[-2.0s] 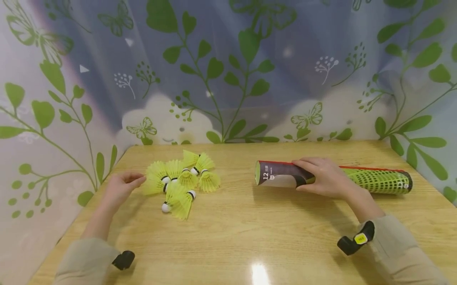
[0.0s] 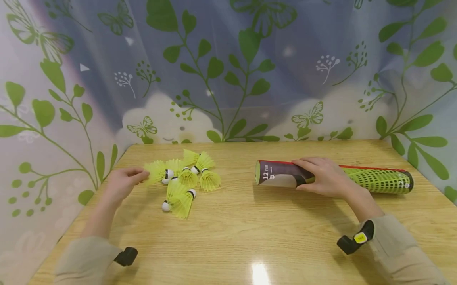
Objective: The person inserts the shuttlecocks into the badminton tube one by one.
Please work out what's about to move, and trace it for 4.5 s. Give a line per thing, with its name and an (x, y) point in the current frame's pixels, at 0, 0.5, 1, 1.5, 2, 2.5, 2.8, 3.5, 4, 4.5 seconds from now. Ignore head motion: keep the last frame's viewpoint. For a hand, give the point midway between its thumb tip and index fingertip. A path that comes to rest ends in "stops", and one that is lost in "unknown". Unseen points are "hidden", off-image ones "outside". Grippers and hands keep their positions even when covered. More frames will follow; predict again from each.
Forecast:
yellow shuttlecock: (159, 173) (176, 171) (194, 169) (214, 169) (232, 170) (243, 172) (249, 171) (253, 171) stops
left hand: (153, 170) (169, 169) (188, 167) (207, 167) (226, 168) (236, 169) (242, 169) (250, 170) (252, 171) (256, 172)

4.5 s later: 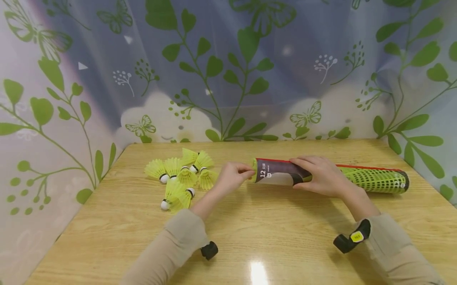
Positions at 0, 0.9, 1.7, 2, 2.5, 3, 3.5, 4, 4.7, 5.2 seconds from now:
yellow shuttlecock: (206, 178) (206, 178) (206, 178) (206, 178) (206, 178) (206, 178) (210, 180) (209, 176) (224, 176) (239, 175)
left hand: (254, 171) (257, 171) (239, 166) (223, 165) (208, 169) (207, 172) (203, 169) (201, 166) (215, 164) (228, 164)

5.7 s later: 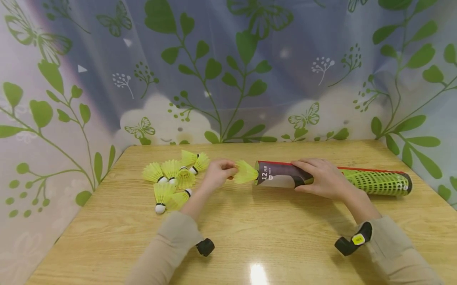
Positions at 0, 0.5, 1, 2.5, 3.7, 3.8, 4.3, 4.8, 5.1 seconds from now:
left hand: (238, 167) (244, 168) (246, 169) (255, 170) (241, 168) (238, 168) (214, 172) (187, 180) (178, 187)

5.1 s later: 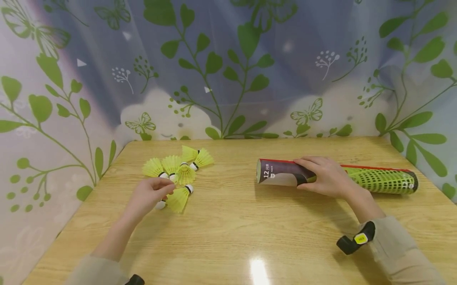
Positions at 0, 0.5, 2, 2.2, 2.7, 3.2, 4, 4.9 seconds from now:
yellow shuttlecock: (181, 198) (181, 197) (200, 179) (210, 174) (233, 169) (247, 170) (254, 171) (255, 172)
left hand: (178, 183) (177, 189) (195, 169) (206, 164) (228, 160) (244, 161) (253, 163) (254, 168)

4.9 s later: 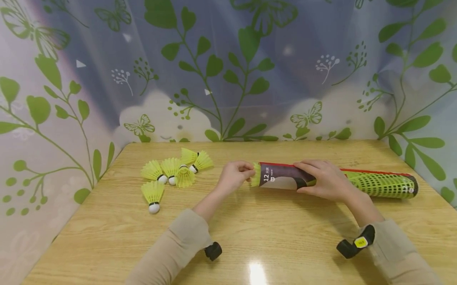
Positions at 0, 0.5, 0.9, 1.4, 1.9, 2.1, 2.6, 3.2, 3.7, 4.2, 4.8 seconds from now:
left hand: (254, 171) (258, 172) (259, 172) (259, 172) (236, 168) (223, 167) (190, 169) (158, 171) (155, 181) (156, 183) (162, 183)

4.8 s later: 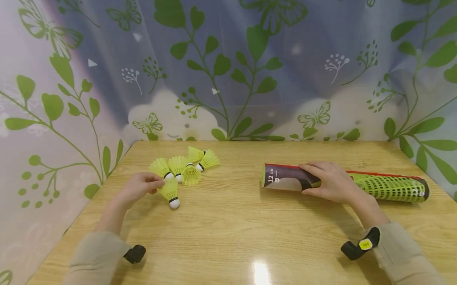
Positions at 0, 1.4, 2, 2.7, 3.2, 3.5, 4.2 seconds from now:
yellow shuttlecock: (170, 192) (206, 178) (229, 172) (247, 169) (257, 170) (260, 172) (261, 171)
left hand: (169, 181) (201, 170) (221, 166) (237, 165) (249, 166) (253, 171) (256, 173)

